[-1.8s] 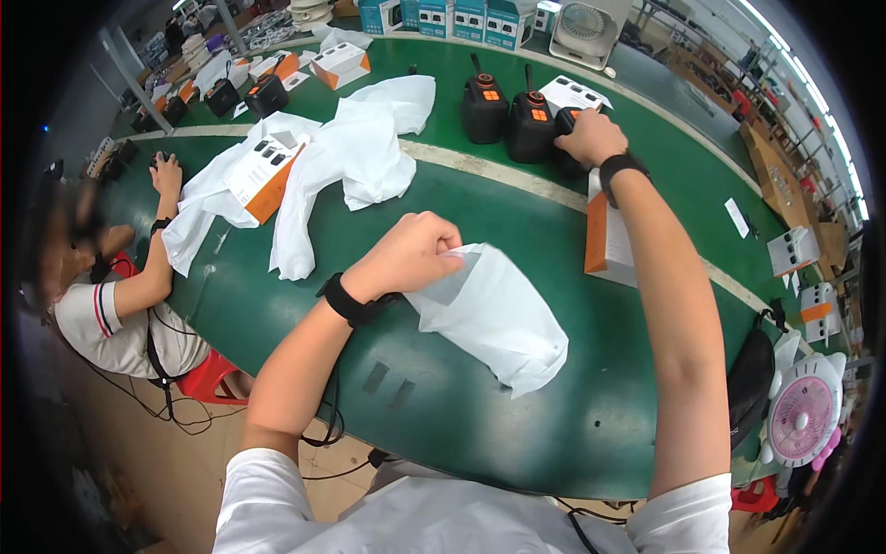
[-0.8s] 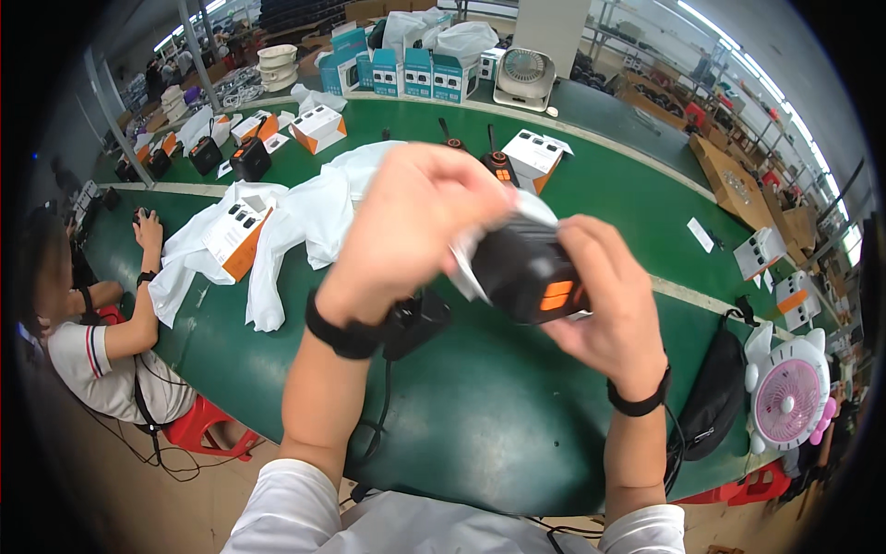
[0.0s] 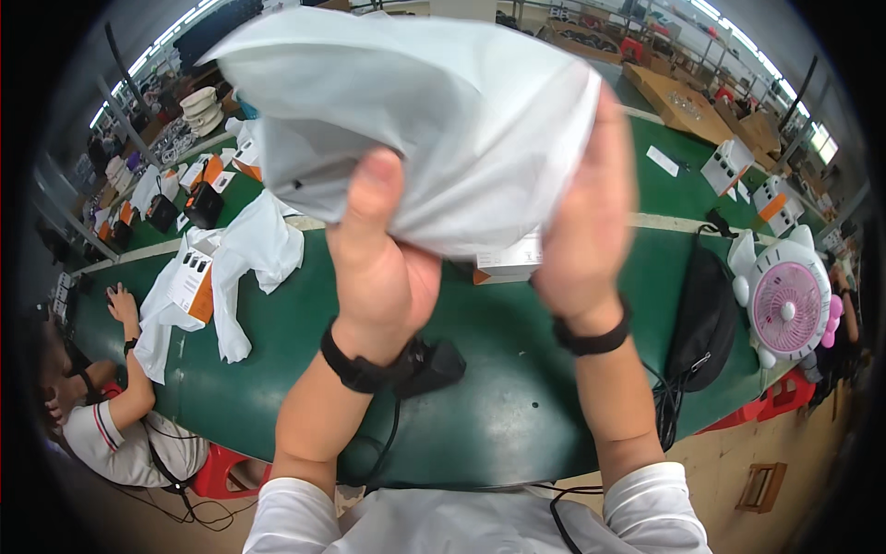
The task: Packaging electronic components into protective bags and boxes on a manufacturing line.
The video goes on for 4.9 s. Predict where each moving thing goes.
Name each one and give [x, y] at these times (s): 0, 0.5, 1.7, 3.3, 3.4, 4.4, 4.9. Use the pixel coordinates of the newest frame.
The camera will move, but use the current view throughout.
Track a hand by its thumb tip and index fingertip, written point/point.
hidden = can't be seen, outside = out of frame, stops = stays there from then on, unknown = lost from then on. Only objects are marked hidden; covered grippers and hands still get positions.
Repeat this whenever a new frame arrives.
black speaker with orange buttons: [336, 158] [336, 158] [336, 158] [336, 158] [336, 158] [526, 122] [526, 120]
white protective bag: [422, 132] [594, 119] [480, 208] [598, 220] [607, 205] hidden hidden
white protective bag: [270, 193] [270, 193] [270, 193] [270, 193] [270, 193] [339, 233] [396, 298]
white and orange box: [507, 260] [509, 241] hidden [585, 220] [598, 209] [694, 168] [694, 168]
left hand: [349, 154]/[383, 115] [501, 208]/[490, 188] [495, 238]/[497, 169] [450, 186]/[444, 180] [418, 184]/[417, 176] [393, 266]/[382, 253] [355, 277]/[351, 264]
right hand: [564, 169]/[576, 87] [623, 124]/[610, 100] [539, 205]/[508, 156] [607, 258]/[611, 233] [622, 240]/[626, 218] [634, 118]/[616, 113] [613, 115]/[587, 110]

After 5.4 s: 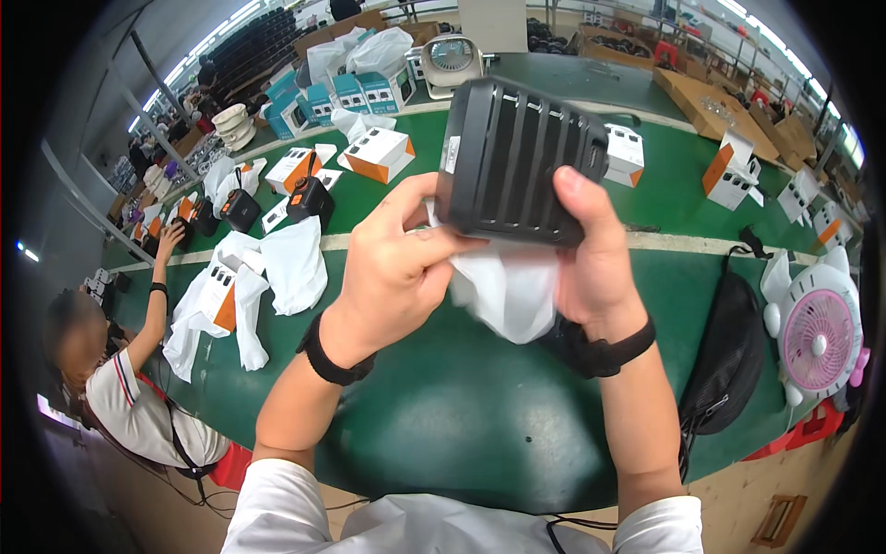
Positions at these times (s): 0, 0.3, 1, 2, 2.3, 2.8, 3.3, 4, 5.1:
black speaker with orange buttons: [521, 163] [478, 204] hidden hidden hidden hidden hidden hidden hidden
black speaker with orange buttons: [525, 162] [525, 162] [525, 162] [525, 162] [525, 162] [525, 162] [525, 162] hidden [665, 236]
white protective bag: [507, 288] [413, 282] [624, 180] [829, 238] [819, 214] [743, 157] [415, 275] [537, 261] hidden
white protective bag: [295, 266] [295, 266] [295, 266] [295, 266] [295, 266] [295, 266] [295, 266] [295, 266] [259, 239]
white and orange box: [623, 154] [623, 154] [623, 154] [658, 169] [675, 190] [512, 263] [438, 339] [521, 266] [632, 175]
left hand: [436, 244]/[466, 233] [372, 208]/[393, 218] [473, 220]/[380, 106] [668, 167]/[642, 145] [685, 174]/[659, 175] [485, 243]/[460, 248] [443, 309]/[430, 298] [433, 320]/[419, 258] [269, 266]/[286, 252]
right hand: [556, 173]/[518, 150] [488, 269]/[507, 179] [540, 204]/[571, 112] [844, 258]/[838, 242] [848, 257]/[842, 235] [840, 238]/[819, 192] [465, 272]/[473, 215] [576, 291]/[577, 265] [648, 225]/[662, 211]

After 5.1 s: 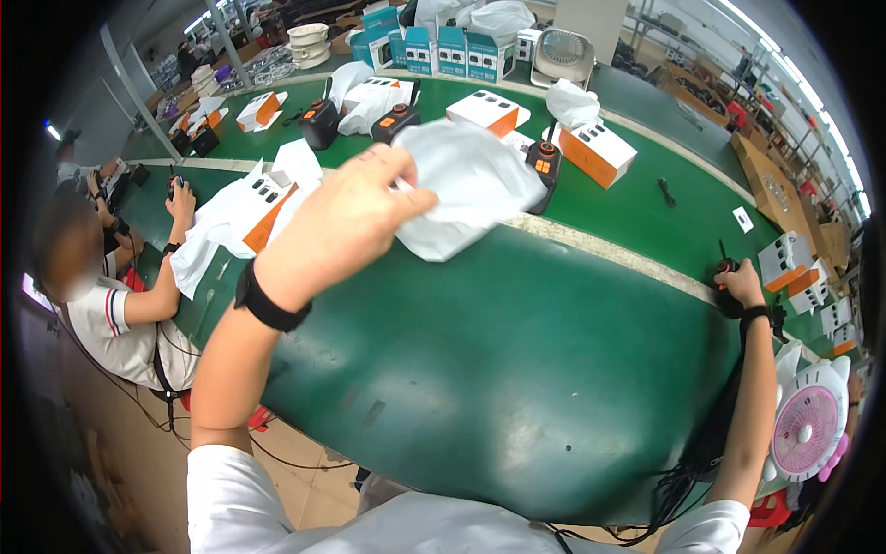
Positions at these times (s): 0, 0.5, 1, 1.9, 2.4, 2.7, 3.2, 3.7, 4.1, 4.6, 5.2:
black speaker with orange buttons: [730, 288] [694, 303] [535, 268] hidden hidden hidden hidden hidden hidden hidden hidden
black speaker with orange buttons: [541, 172] [541, 172] [541, 172] [541, 172] [541, 172] [541, 172] [541, 172] [541, 172] [541, 172] [541, 172] [591, 184]
white protective bag: [464, 184] [530, 277] [474, 314] [476, 203] [306, 179] [480, 183] [385, 180] [303, 295] [441, 283] [523, 324] hidden
white protective bag: [572, 104] [572, 104] [572, 104] [572, 104] [572, 104] [572, 104] [572, 104] [572, 104] [572, 104] [572, 104] [611, 120]
white and orange box: [260, 211] [260, 211] [260, 211] [260, 211] [260, 211] [230, 175] [193, 127] [213, 187] [316, 368] [455, 306] [800, 263]
left hand: [385, 208]/[419, 198] [469, 269]/[470, 273] [438, 274]/[456, 275] [439, 338]/[431, 315] [280, 211]/[275, 154] [307, 131]/[299, 131] [174, 131]/[173, 119] [351, 256]/[342, 213] [376, 295]/[391, 255] [396, 305]/[403, 236] [592, 104]/[581, 89]
right hand: [722, 275]/[734, 266] [764, 296]/[683, 257] [548, 325]/[588, 266] [506, 228]/[507, 198] [422, 212]/[460, 153] [436, 208]/[482, 163] [374, 204]/[416, 135] [297, 326]/[323, 240] [416, 343]/[453, 256] [529, 357]/[533, 347] [562, 183]/[609, 183]

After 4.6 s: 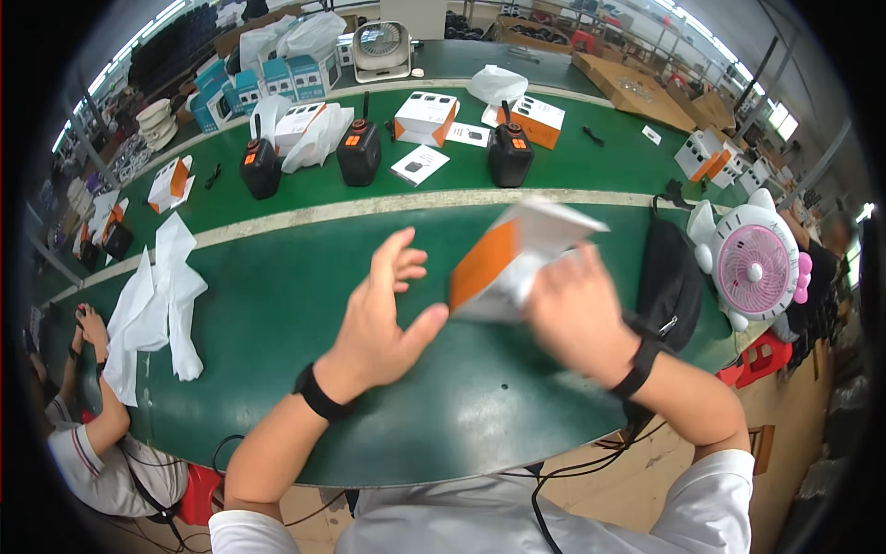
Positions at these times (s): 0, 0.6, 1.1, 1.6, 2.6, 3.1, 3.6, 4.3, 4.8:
black speaker with orange buttons: [509, 155] [523, 154] [610, 98] [634, 54] [463, 176] hidden hidden hidden hidden
white protective bag: [497, 84] [513, 84] [515, 86] [462, 234] [344, 48] [568, 78] [674, 92] [695, 79] [292, 186]
white and orange box: [509, 266] [688, 142] stops
white and orange box: [534, 120] [534, 120] [534, 120] [534, 120] [534, 120] [534, 120] [534, 120] [627, 133] [398, 272]
left hand: [438, 298]/[413, 235] [491, 76]/[475, 66] [458, 91]/[472, 94] [435, 238]/[424, 217] [446, 117]/[437, 131] [403, 27]/[418, 12] [654, 51]/[650, 61] [580, 150]/[577, 146] [380, 270]/[394, 238]
right hand: [550, 296]/[549, 286] [497, 151]/[534, 138] [618, 94]/[615, 104] [687, 68]/[658, 46] [425, 190]/[437, 104] [520, 112]/[552, 58] [676, 92]/[680, 82] [734, 98]/[713, 80] [363, 198]/[340, 150]

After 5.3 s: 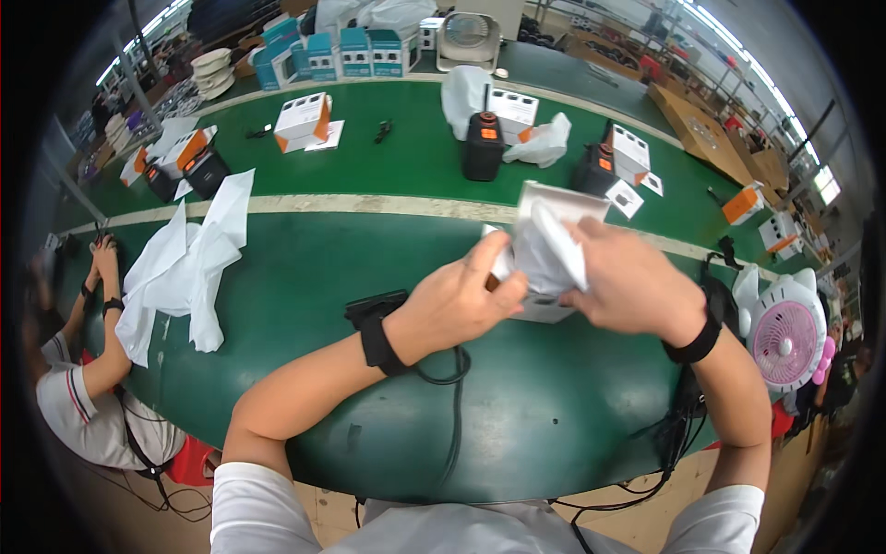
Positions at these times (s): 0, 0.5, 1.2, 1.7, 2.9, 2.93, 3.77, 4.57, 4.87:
black speaker with orange buttons: [595, 169] [595, 169] [682, 144] [719, 142] hidden hidden hidden hidden hidden
white protective bag: [545, 249] [394, 169] [417, 73] stops
white protective bag: [541, 143] [541, 143] [576, 125] [630, 204] [748, 124] [758, 147] [810, 229] [511, 201] [521, 222]
white and orange box: [540, 270] [391, 185] [430, 108] stops
white and orange box: [629, 152] [629, 152] [629, 152] [629, 152] [629, 152] [629, 152] [663, 204] [524, 303] [508, 285]
left hand: [513, 309]/[514, 273] [367, 212]/[364, 194] [567, 150]/[580, 131] [650, 82]/[644, 93] [759, 95]/[748, 91] [769, 108]/[755, 104] [668, 202]/[657, 183] [483, 296]/[494, 265] [484, 308]/[474, 256]
right hand: [570, 297]/[558, 229] [596, 146]/[619, 133] [697, 155]/[680, 149] [744, 173]/[721, 123] [797, 187]/[783, 155] [794, 183]/[778, 150] [827, 237]/[823, 221] [539, 225]/[535, 157] [534, 275]/[539, 195]

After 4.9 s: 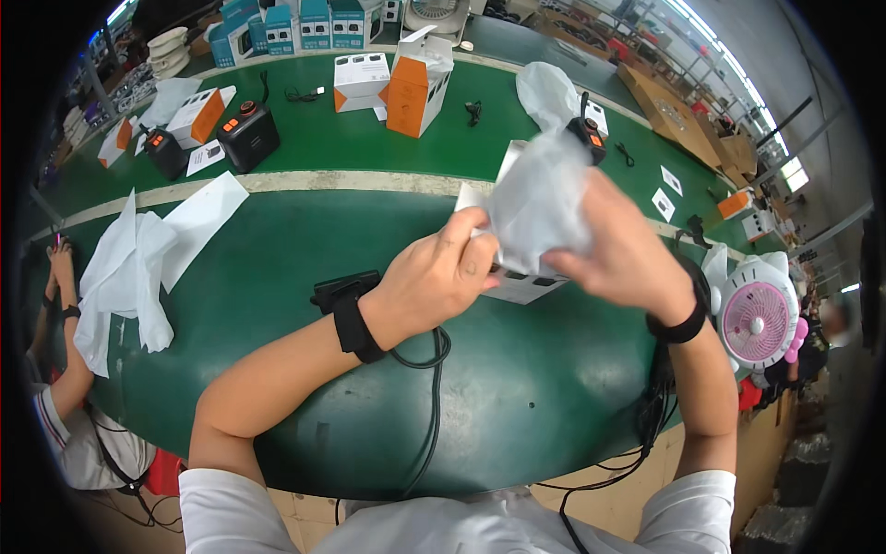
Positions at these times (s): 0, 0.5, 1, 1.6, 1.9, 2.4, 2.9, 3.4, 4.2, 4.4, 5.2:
black speaker with orange buttons: [587, 140] [587, 140] [626, 168] [747, 144] [800, 201] [584, 253] hidden hidden hidden hidden hidden
white protective bag: [537, 201] [505, 127] hidden hidden hidden hidden hidden hidden hidden hidden hidden
white protective bag: [548, 96] [548, 96] [580, 110] [588, 104] [600, 179] [499, 202] [605, 130] [644, 164] [787, 227] [799, 264] [771, 176]
white and orange box: [515, 263] [499, 170] [527, 92] stops
white and orange box: [594, 118] [594, 118] [594, 118] [594, 118] [594, 118] [594, 118] [594, 118] [594, 118] [594, 118] [644, 156] [570, 161]
left hand: [494, 287]/[489, 234] [492, 189]/[491, 151] [578, 92]/[569, 79] [594, 89]/[598, 91] [631, 148]/[664, 167] [499, 204]/[517, 235] [639, 311]/[661, 232] [695, 205]/[647, 127] [699, 132]/[685, 110] [666, 164]/[659, 125] [599, 190]/[591, 165]
right hand: [552, 253]/[557, 175] [602, 159]/[620, 145] [629, 158]/[637, 162] [749, 150]/[735, 137] [794, 224]/[784, 155] [578, 276]/[603, 193] [634, 200]/[617, 146] [631, 194]/[643, 132] [800, 245]/[796, 229] [807, 292]/[804, 270] [796, 214]/[789, 196]

